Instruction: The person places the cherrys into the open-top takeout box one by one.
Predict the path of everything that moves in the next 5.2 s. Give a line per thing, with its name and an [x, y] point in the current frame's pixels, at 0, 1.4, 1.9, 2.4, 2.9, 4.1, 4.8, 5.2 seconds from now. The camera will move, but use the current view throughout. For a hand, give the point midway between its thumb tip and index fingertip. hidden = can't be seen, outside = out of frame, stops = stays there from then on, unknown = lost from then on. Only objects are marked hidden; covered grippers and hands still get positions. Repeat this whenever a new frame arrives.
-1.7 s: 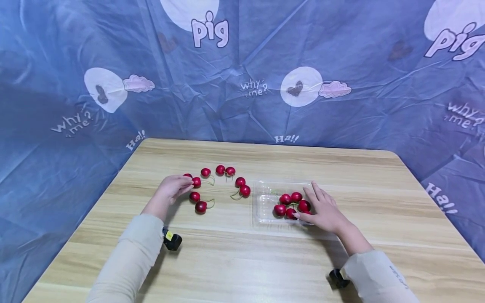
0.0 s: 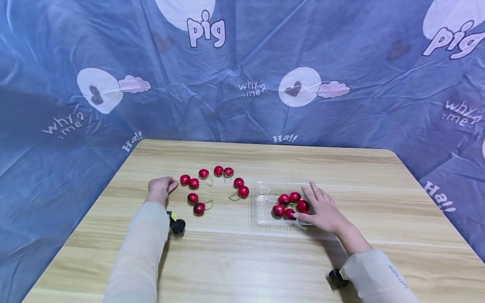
single red cherry: [185, 179] [186, 176] [195, 175] [212, 175] [229, 178] [265, 187] [280, 195] [286, 197]
left hand: [174, 180] [174, 174] [184, 172] [202, 170] [218, 171] [256, 178] [275, 185] [281, 186]

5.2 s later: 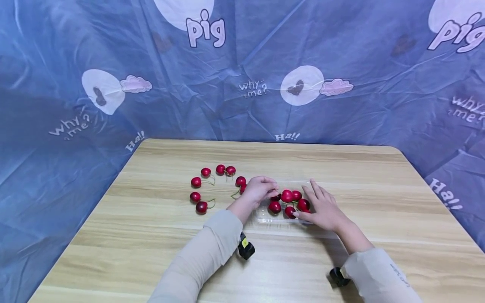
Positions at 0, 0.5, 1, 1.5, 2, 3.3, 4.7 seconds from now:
left hand: [282, 185] [288, 191] [290, 193] [288, 195] [280, 190] [246, 183] unknown

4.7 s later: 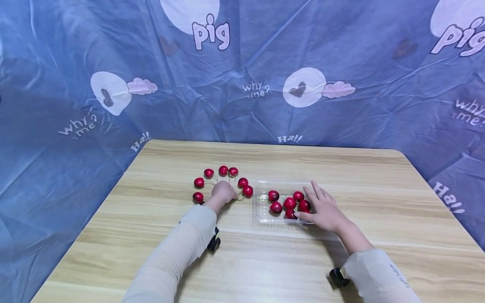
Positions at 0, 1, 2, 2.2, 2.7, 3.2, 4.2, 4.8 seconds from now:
pair of red cherries: hidden [243, 182] [256, 181] [259, 186] [263, 196] [265, 201] [271, 205] [270, 206]

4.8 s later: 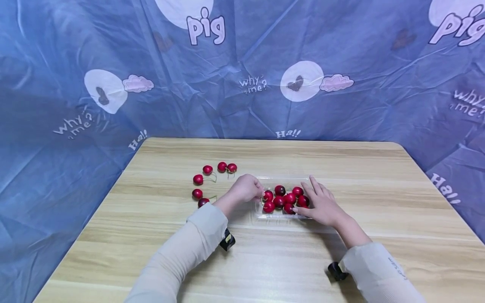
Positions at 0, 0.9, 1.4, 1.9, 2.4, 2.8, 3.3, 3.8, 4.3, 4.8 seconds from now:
pair of red cherries: [227, 167] [227, 167] [227, 167] [227, 167] [227, 167] [227, 167] [225, 168] [234, 169] [249, 173] [262, 184]
left hand: [267, 196] [251, 188] [239, 187] [235, 180] [235, 172] [234, 172] [231, 172] [238, 173] [252, 181] [263, 191]

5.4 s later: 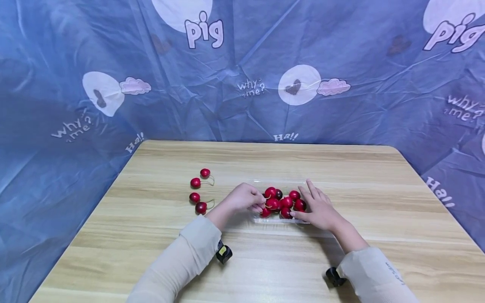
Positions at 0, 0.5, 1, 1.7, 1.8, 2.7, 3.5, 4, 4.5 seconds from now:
pair of red cherries: [271, 199] [276, 205] [278, 209] stops
left hand: [269, 204] [272, 208] [271, 209] [267, 198] [266, 197] [244, 189] [223, 191] [217, 194] [215, 195]

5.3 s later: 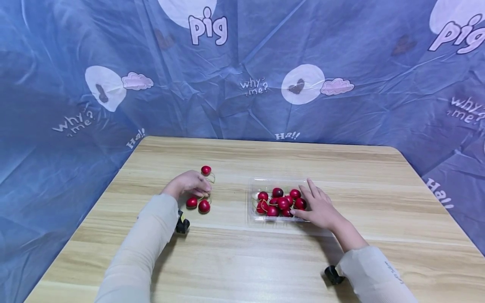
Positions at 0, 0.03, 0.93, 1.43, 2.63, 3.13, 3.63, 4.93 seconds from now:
pair of dark red cherries: [198, 205] [199, 205] [224, 197] [243, 191] [270, 191] [271, 195] stops
left hand: [213, 190] [213, 190] [229, 178] [244, 171] [270, 172] [272, 178] [273, 182] [255, 173]

